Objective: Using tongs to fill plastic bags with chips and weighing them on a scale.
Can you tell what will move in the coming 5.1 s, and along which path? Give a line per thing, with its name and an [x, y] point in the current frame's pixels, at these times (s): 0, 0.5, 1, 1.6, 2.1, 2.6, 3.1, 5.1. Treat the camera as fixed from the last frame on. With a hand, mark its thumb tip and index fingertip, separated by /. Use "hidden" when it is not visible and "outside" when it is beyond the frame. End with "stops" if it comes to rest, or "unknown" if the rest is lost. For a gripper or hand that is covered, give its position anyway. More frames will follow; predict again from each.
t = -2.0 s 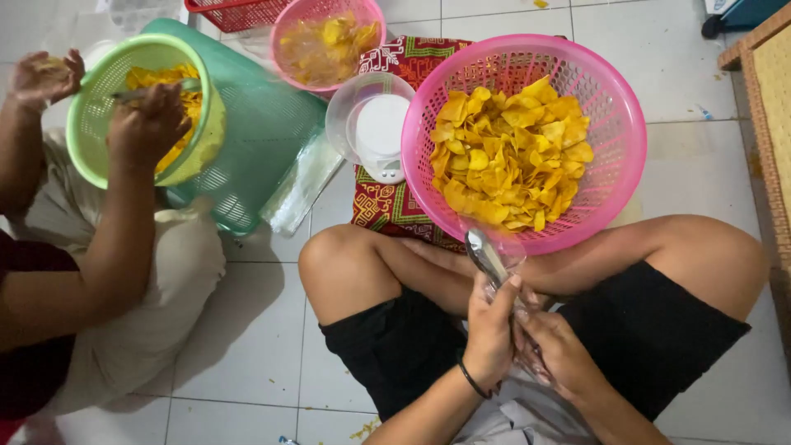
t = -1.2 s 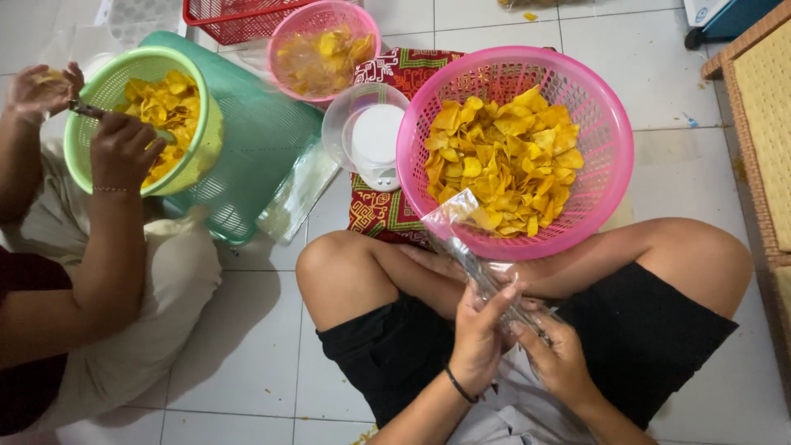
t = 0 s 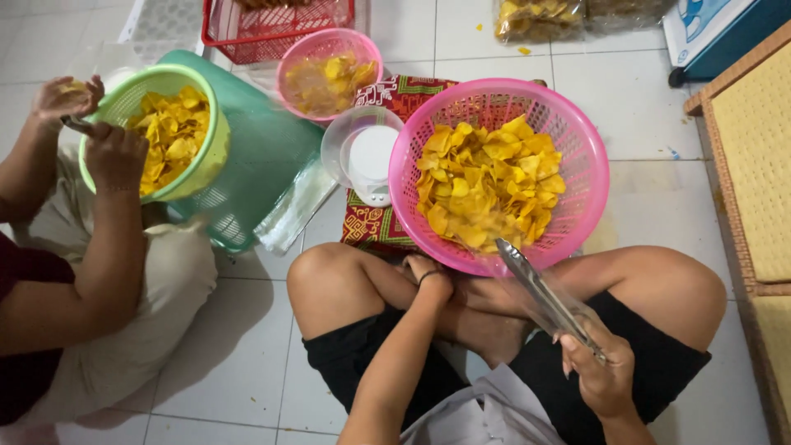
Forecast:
metal tongs: [549, 299] [551, 304] [548, 302] [469, 322] [550, 263] [551, 252] [522, 256] [491, 245]
clear plastic bag: [517, 274] [522, 275] [519, 266] [388, 287] [367, 264] [371, 264] [371, 264] [379, 262]
left hand: [447, 271]/[432, 261] [435, 279]/[415, 268] [493, 309]/[487, 301] [398, 278]/[402, 264] [352, 249]/[360, 233] [359, 246]/[367, 232] stops
right hand: [566, 335]/[557, 348] [568, 338]/[558, 345] [572, 335]/[551, 348] [504, 346]/[499, 370] [552, 288]/[583, 312] [551, 272]/[578, 298] [519, 275]/[533, 280] unknown

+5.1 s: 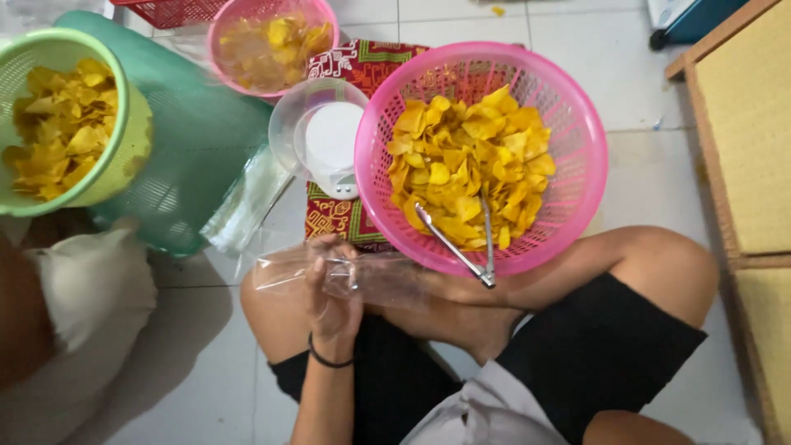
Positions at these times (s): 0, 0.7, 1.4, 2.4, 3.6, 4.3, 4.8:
metal tongs: [470, 241] [470, 241] [470, 241] [498, 212] [522, 233] [512, 320] [478, 324]
clear plastic bag: [341, 276] [337, 281] [334, 284] [338, 283] [335, 285] [335, 292] [402, 307]
small round yellow chip: hidden hidden hidden hidden hidden [399, 298] [384, 310]
left hand: [315, 262]/[325, 238] [315, 263]/[325, 239] [313, 265]/[325, 243] [316, 264]/[327, 240] [314, 266]/[325, 246] [306, 272]/[330, 252] [389, 297]/[413, 269]

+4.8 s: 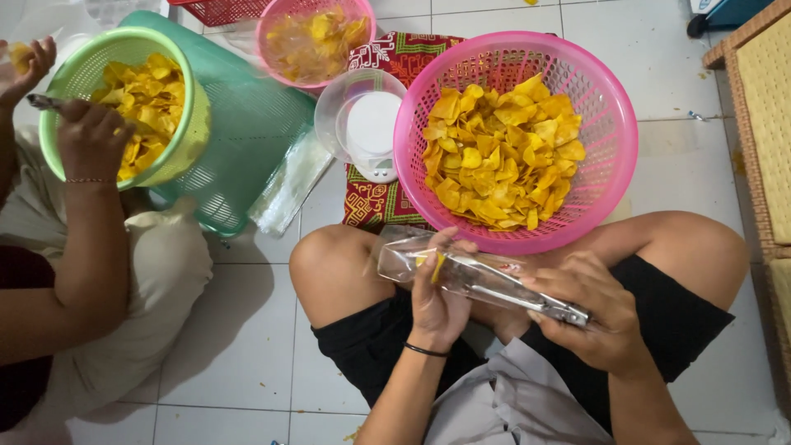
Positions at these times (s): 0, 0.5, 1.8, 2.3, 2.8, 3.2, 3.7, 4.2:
metal tongs: [513, 287] [509, 283] [564, 267] [556, 329] [703, 256] [597, 270] [592, 220] [568, 80]
clear plastic bag: [445, 265] [460, 270] [518, 252] [518, 315] [430, 266] [394, 235] [408, 235] [410, 86]
small round yellow chip: [431, 262] [420, 264] [449, 238] [462, 311] [420, 283] [393, 263] [401, 264] [397, 130]
left hand: [434, 254]/[455, 232] [470, 274]/[489, 234] [426, 257]/[447, 230] [498, 318]/[480, 255] [437, 270]/[430, 252] [415, 245]/[402, 230] [422, 245]/[414, 233] [424, 112]/[414, 100]
right hand: [530, 313]/[529, 284] [529, 312]/[526, 274] [588, 296]/[605, 262] [573, 349]/[568, 315] [779, 296]/[760, 247] [616, 284]/[633, 266] [611, 235]/[623, 212] [579, 82]/[588, 65]

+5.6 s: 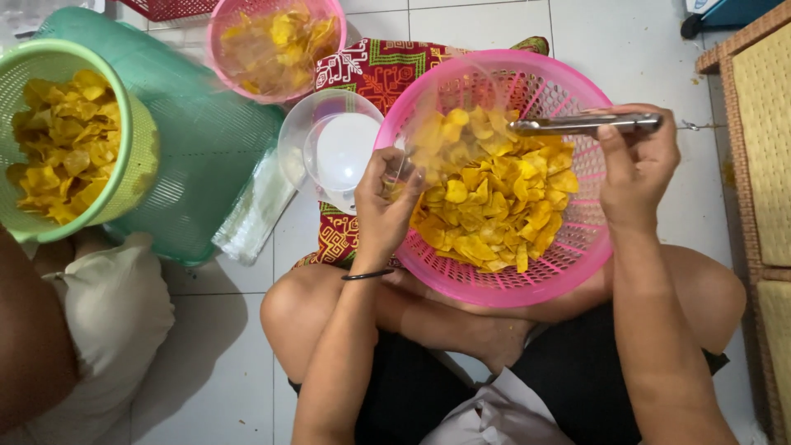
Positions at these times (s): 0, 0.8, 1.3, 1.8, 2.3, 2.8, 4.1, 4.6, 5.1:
metal tongs: [586, 125] [544, 143] [578, 128] [583, 128] [631, 110] [677, 124] [562, 145] [568, 142] [565, 150]
clear plastic bag: [439, 130] [441, 128] [442, 129] [444, 129] [484, 142] [480, 150] [440, 124] stops
yellow chip: hidden hidden hidden hidden [525, 100] [551, 108] [404, 165] stops
left hand: [420, 170]/[407, 160] [421, 171]/[408, 159] [421, 171]/[408, 161] [421, 171]/[409, 160] [437, 178]/[425, 158] [437, 179]/[425, 160] [419, 173]/[403, 155] stops
right hand: [605, 122]/[620, 113] [562, 143]/[575, 117] [593, 131]/[612, 114] [597, 129]/[612, 118] [672, 114]/[690, 105] [764, 144]/[763, 125] [571, 156]/[592, 131] [577, 155]/[597, 130] [567, 164]/[578, 142]

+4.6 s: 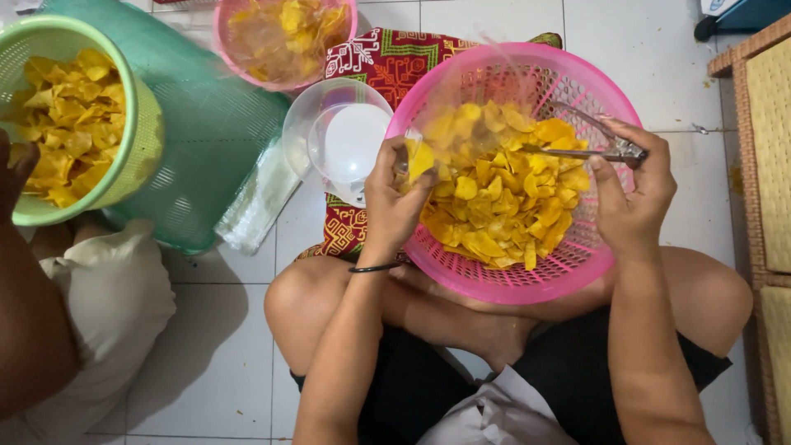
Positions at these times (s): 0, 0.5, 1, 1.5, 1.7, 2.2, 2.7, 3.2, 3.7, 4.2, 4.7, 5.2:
metal tongs: [587, 140] [584, 148] [587, 142] [607, 141] [629, 136] [680, 122] [682, 132] [665, 135] [665, 133] [665, 132] [658, 129] [682, 115]
clear plastic bag: [460, 114] [461, 113] [463, 112] [463, 114] [468, 114] [503, 143] [505, 143] [504, 144] [505, 154] [505, 154] [508, 162] [486, 127]
yellow chip: [419, 158] [420, 159] [420, 158] [423, 158] [427, 161] [450, 162] [450, 162] [451, 163] [452, 166] [452, 165] [458, 169] [434, 156]
large flat yellow chip: hidden hidden hidden [509, 121] [515, 122] [615, 83] [611, 107] [574, 125] [581, 147] [586, 149] [578, 164] [554, 112]
left hand: [433, 172]/[416, 149] [432, 172]/[416, 151] [433, 172]/[417, 150] [435, 174]/[418, 150] [438, 177]/[418, 151] [438, 190]/[434, 149] [441, 187]/[433, 149] [440, 190]/[435, 149] [439, 194]/[437, 149] [440, 193]/[437, 148] [450, 194]/[443, 153] [441, 174]/[424, 148]
right hand: [596, 154]/[618, 129] [584, 162]/[597, 141] [586, 158]/[603, 137] [631, 145]/[651, 135] [674, 140]/[683, 132] [725, 137]/[718, 129] [725, 141]/[717, 131] [717, 140]/[707, 131] [718, 139]/[710, 128] [720, 139]/[710, 126] [716, 141]/[710, 126] [735, 143]/[723, 126]

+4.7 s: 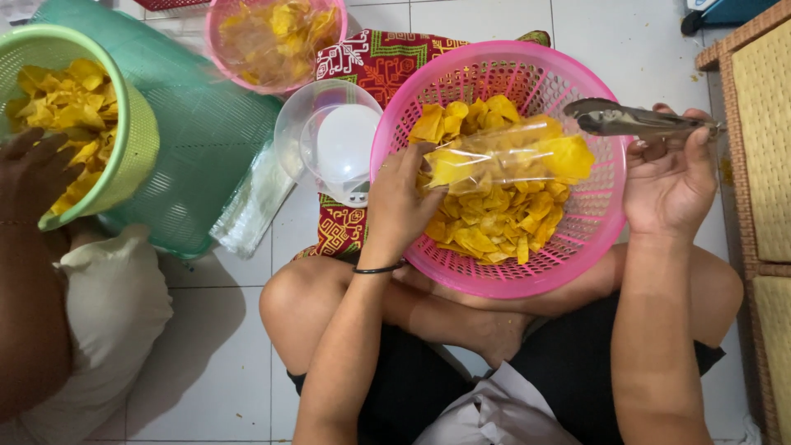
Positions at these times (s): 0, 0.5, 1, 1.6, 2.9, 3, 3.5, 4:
metal tongs: [643, 121] [666, 107] [651, 114] [641, 114] [586, 135] [592, 135] [603, 133] [601, 139]
clear plastic bag: [497, 157] [473, 123] [409, 98] [393, 101] [391, 99] [391, 97] [392, 98] [403, 100]
yellow chip: [447, 166] [423, 153] [390, 150] stops
large flat yellow chip: [565, 157] [539, 107] [445, 60] [385, 111] [381, 133] [380, 131] [380, 132] [387, 132]
left hand: [440, 190]/[433, 150] [430, 170]/[413, 145] [413, 157]/[402, 139] [411, 156]/[400, 141] [400, 156]/[382, 141] [402, 156]/[382, 141] [402, 156]/[384, 143] [404, 157]/[391, 146]
right hand: [699, 131]/[693, 116] [718, 132]/[706, 116] [709, 131]/[700, 115] [703, 130]/[695, 114] [604, 137]/[623, 123] [616, 134]/[634, 126] [647, 136]/[658, 124] [637, 136]/[653, 130]

